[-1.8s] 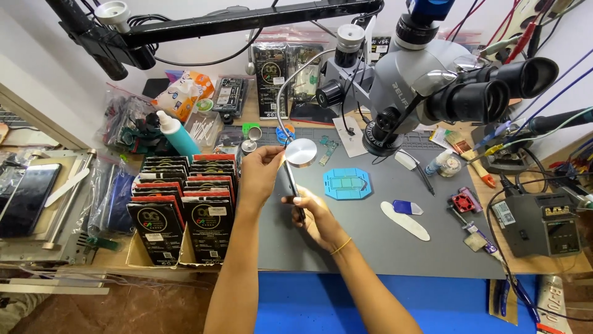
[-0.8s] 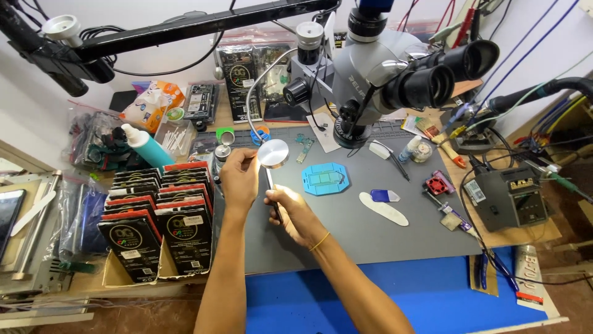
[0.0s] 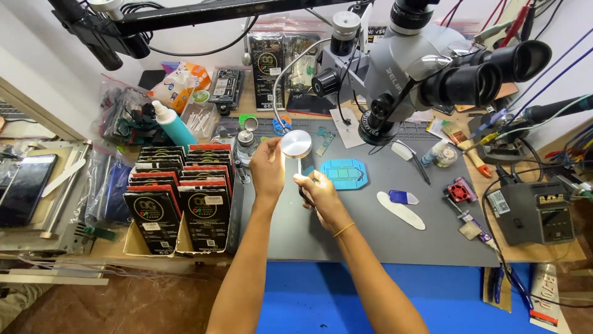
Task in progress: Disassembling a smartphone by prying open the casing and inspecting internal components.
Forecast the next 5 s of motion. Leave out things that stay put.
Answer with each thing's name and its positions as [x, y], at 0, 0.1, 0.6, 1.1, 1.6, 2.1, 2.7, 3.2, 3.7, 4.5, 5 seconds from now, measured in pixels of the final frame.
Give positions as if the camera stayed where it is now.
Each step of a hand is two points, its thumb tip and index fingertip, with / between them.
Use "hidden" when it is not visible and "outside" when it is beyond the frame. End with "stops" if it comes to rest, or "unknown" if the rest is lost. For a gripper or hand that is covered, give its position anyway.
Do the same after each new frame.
black smartphone: [302, 176] [301, 176] [333, 199] [345, 217] [362, 222] [377, 226] [394, 225] [389, 224] [394, 206] [338, 213] [340, 211]
small SIM card tray: hidden hidden hidden hidden hidden [355, 218] [339, 204] [340, 172] [350, 176] stops
left hand: [280, 146]/[282, 139] [287, 153]/[278, 133] [314, 184]/[311, 182] [322, 206]/[326, 210] [342, 208]/[340, 209] [350, 216]/[349, 218] [334, 200]/[330, 201] [334, 169]/[332, 171] [389, 247]/[382, 214] [313, 200]/[312, 191] [329, 198]/[328, 187]
right hand: [293, 177]/[305, 186] [294, 180]/[304, 188] [327, 230]/[354, 190] [342, 249]/[368, 208] [354, 257]/[385, 216] [369, 262]/[398, 220] [385, 257]/[416, 219] [378, 256]/[409, 217] [384, 229]/[399, 205] [374, 220]/[365, 219] [372, 223]/[367, 222]

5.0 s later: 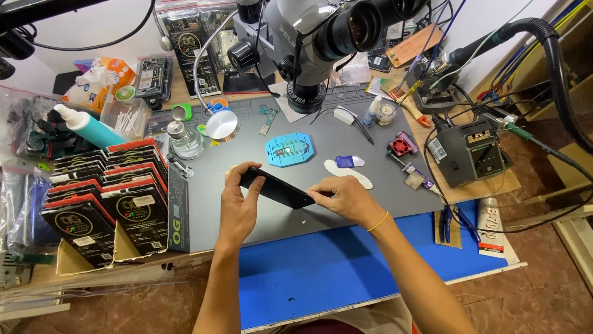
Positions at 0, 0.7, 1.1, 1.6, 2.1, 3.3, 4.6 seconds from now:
black smartphone: [277, 188] [278, 187] [285, 187] [287, 189] [289, 188] [307, 195] [297, 196]
left hand: [261, 177]/[259, 166] [265, 176]/[264, 163] [277, 181]/[277, 169] [306, 191]/[266, 169] [306, 194]/[275, 152] [276, 193]/[266, 181] [264, 184]/[276, 175]
right hand: [313, 194]/[308, 194] [308, 193]/[302, 193] [296, 185]/[285, 165] [299, 179]/[287, 172] [309, 186]/[300, 175] [338, 184]/[327, 182] [285, 183]/[268, 144]

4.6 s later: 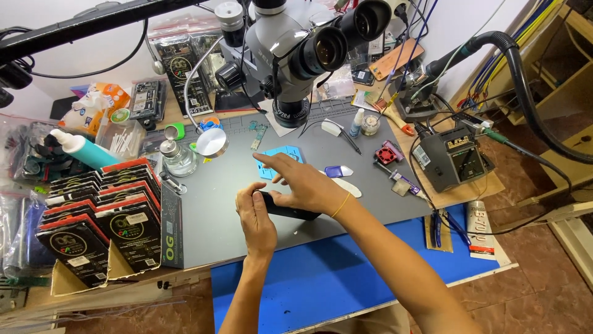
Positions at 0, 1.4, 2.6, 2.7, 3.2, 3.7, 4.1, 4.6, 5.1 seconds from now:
black smartphone: [286, 206] [271, 197] stops
left hand: [254, 196]/[266, 186] [274, 206]/[245, 178] [253, 197]/[245, 181] [252, 197]/[245, 183] [248, 203]/[243, 189] [253, 199]/[251, 186] [252, 198]/[248, 184] [251, 206]/[245, 192] [251, 198]/[244, 192]
right hand: [275, 194]/[256, 157] [290, 221]/[286, 198] [281, 215]/[288, 190] [281, 215]/[289, 190] [280, 222]/[287, 191] [281, 221]/[291, 192] [281, 222]/[289, 193] [282, 222]/[289, 194] [281, 213]/[287, 191]

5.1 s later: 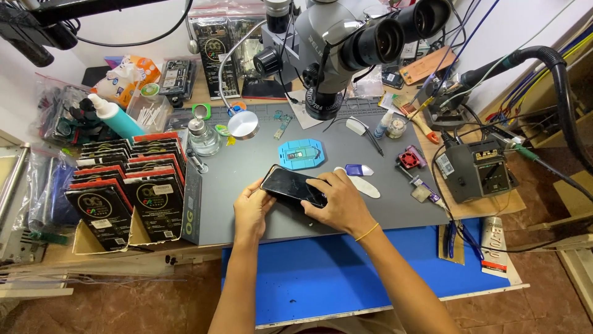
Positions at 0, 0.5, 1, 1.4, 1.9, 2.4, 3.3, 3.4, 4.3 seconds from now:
black smartphone: [296, 186] [329, 179] [339, 179] [344, 178] [344, 177] [345, 177] [328, 181] [325, 182] [299, 189]
phone back cover: [289, 188] [293, 196] [255, 186] [252, 179] [255, 174] [255, 174] [248, 173] [243, 173] [241, 174]
left hand: [271, 186]/[264, 179] [259, 193]/[258, 183] [221, 166]/[223, 162] [229, 145]/[230, 144] [283, 183]/[279, 182] [258, 184]/[256, 184] [264, 196]/[239, 174] [254, 196]/[232, 174] [304, 210]/[289, 176]
right hand: [301, 204]/[309, 183] [343, 179]/[336, 179] [364, 177]/[339, 188] [369, 177]/[342, 186] [369, 177]/[342, 185] [369, 177]/[343, 184] [347, 182]/[330, 182] [345, 186]/[333, 183] [343, 207]/[336, 196]

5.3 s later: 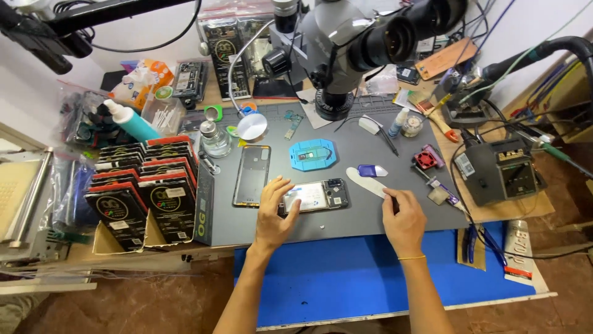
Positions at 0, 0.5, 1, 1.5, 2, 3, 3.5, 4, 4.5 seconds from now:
white tool drawer: hidden hidden hidden hidden hidden hidden [163, 261] [147, 270] [129, 294]
left hand: [301, 201]/[295, 185] [257, 198]/[263, 191] [265, 197]/[270, 190] [277, 199]/[281, 192] [272, 200]/[280, 195] [144, 235]/[97, 234] [130, 259]/[158, 252] [128, 299]/[149, 298] [98, 306]/[96, 300]
right hand: [389, 196]/[385, 192] [390, 197]/[386, 193] [388, 202]/[385, 196] [382, 211]/[378, 210] [345, 185]/[340, 182] [206, 239]/[200, 217] [179, 282]/[184, 271] [182, 293]/[185, 281] [184, 331]/[194, 316]

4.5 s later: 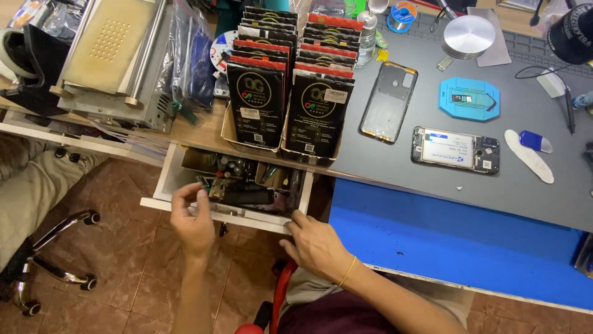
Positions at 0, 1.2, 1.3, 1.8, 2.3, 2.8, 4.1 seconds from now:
white tool drawer: [232, 190] [236, 195] [242, 191] [270, 172] stops
dark gray precision screwdriver: hidden [348, 207] [388, 196] [576, 181] [564, 179] [536, 155] [506, 133]
left hand: [203, 193]/[201, 186] [272, 239]/[267, 220] [273, 231]/[265, 211] [400, 187]/[407, 182] [453, 161]/[463, 119] [474, 165]/[477, 142] [475, 165]/[477, 143]
right hand: [281, 242]/[289, 230] [341, 217]/[344, 203] [374, 203]/[387, 190] [571, 182]/[571, 170] [567, 178]/[555, 169] [527, 156]/[527, 150] [501, 139]/[507, 134]

